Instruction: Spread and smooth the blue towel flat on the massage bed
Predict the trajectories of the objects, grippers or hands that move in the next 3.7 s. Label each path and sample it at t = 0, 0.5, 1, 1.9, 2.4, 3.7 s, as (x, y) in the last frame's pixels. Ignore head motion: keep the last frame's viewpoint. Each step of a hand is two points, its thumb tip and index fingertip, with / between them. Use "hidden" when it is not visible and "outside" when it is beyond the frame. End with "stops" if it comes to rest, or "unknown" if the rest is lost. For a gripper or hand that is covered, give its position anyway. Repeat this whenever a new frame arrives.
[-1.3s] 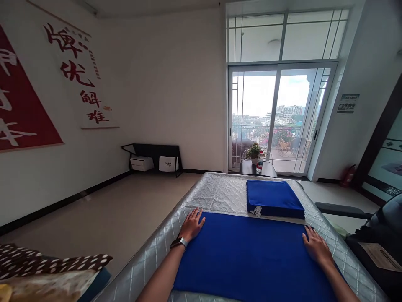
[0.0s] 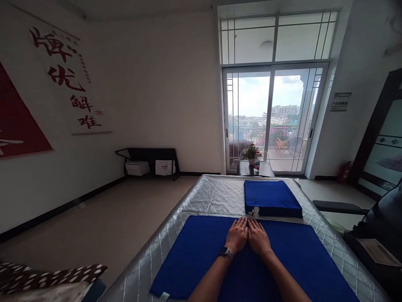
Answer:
left hand: (248, 229)/(250, 219) (224, 224)/(222, 215) (199, 222)/(195, 214) (247, 243)/(247, 231) (239, 239)/(236, 228) (187, 236)/(185, 227)
right hand: (249, 230)/(248, 220) (292, 235)/(292, 225) (304, 236)/(309, 228) (249, 245)/(248, 232) (254, 243)/(256, 230) (318, 255)/(320, 245)

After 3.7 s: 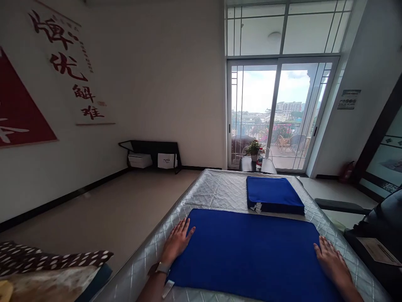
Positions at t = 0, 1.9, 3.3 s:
left hand: (191, 228)/(189, 220) (185, 260)/(183, 242) (256, 258)/(256, 242)
right hand: (318, 252)/(320, 242) (319, 274)/(312, 260) (255, 260)/(251, 242)

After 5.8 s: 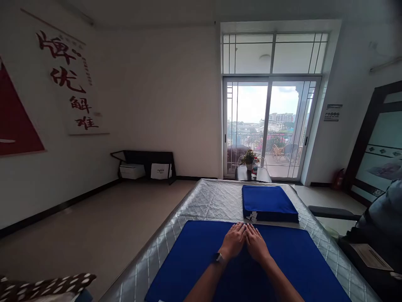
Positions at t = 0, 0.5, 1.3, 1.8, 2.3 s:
left hand: (246, 236)/(247, 228) (247, 235)/(247, 226) (193, 229)/(189, 220) stops
right hand: (248, 238)/(245, 228) (248, 238)/(247, 227) (305, 246)/(304, 234) stops

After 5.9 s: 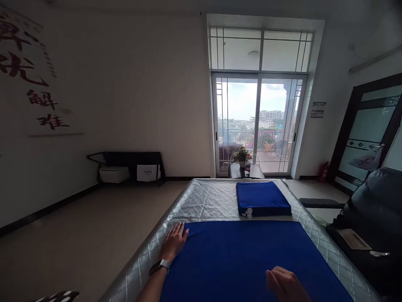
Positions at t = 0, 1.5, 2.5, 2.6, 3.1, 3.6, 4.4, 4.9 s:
left hand: (187, 231)/(184, 224) (200, 232)/(198, 223) (191, 232)/(188, 223) (192, 231)/(188, 223) (209, 227)/(205, 218) (245, 231)/(244, 222) (243, 233)/(241, 223) (194, 231)/(192, 222)
right hand: (267, 273)/(265, 281) (269, 233)/(270, 223) (293, 231)/(297, 224) (294, 231)/(297, 224) (263, 231)/(261, 220) (244, 237)/(240, 224) (252, 231)/(254, 221) (293, 233)/(294, 224)

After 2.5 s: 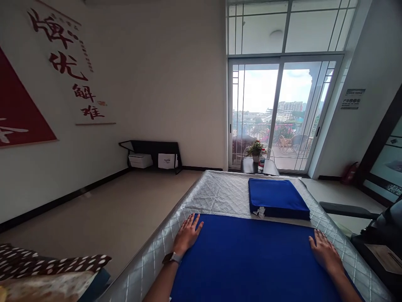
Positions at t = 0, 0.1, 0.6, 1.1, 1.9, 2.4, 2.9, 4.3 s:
blue towel with white tag: (254, 253) (254, 252) (253, 250) (253, 250) (252, 257) (251, 255) (254, 256) (256, 262)
left hand: (201, 224)/(199, 215) (202, 224)/(199, 215) (219, 222)/(215, 212) (256, 232)/(256, 221) (254, 233)/(252, 222) (204, 223)/(203, 214) (203, 223)/(200, 213) (237, 236)/(236, 227)
right hand: (311, 240)/(316, 231) (312, 240)/(316, 231) (277, 236)/(274, 223) (255, 237)/(250, 222) (264, 233)/(267, 222) (311, 241)/(312, 231) (312, 243)/(311, 233) (267, 243)/(267, 230)

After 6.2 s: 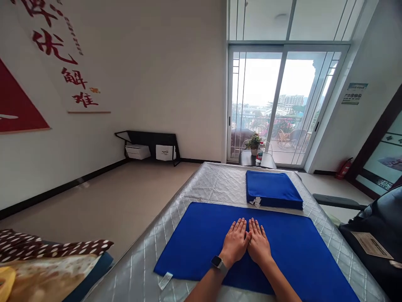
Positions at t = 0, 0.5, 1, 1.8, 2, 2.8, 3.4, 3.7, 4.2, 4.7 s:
left hand: (249, 234)/(249, 222) (248, 242)/(245, 227) (220, 238)/(220, 223) (189, 227)/(188, 215) (189, 228)/(188, 214) (190, 227)/(188, 214) (218, 244)/(218, 239) (253, 255)/(255, 240) (250, 257)/(252, 237) (251, 256)/(251, 236)
right hand: (250, 236)/(249, 223) (254, 239)/(256, 226) (279, 245)/(279, 233) (312, 248)/(309, 233) unknown

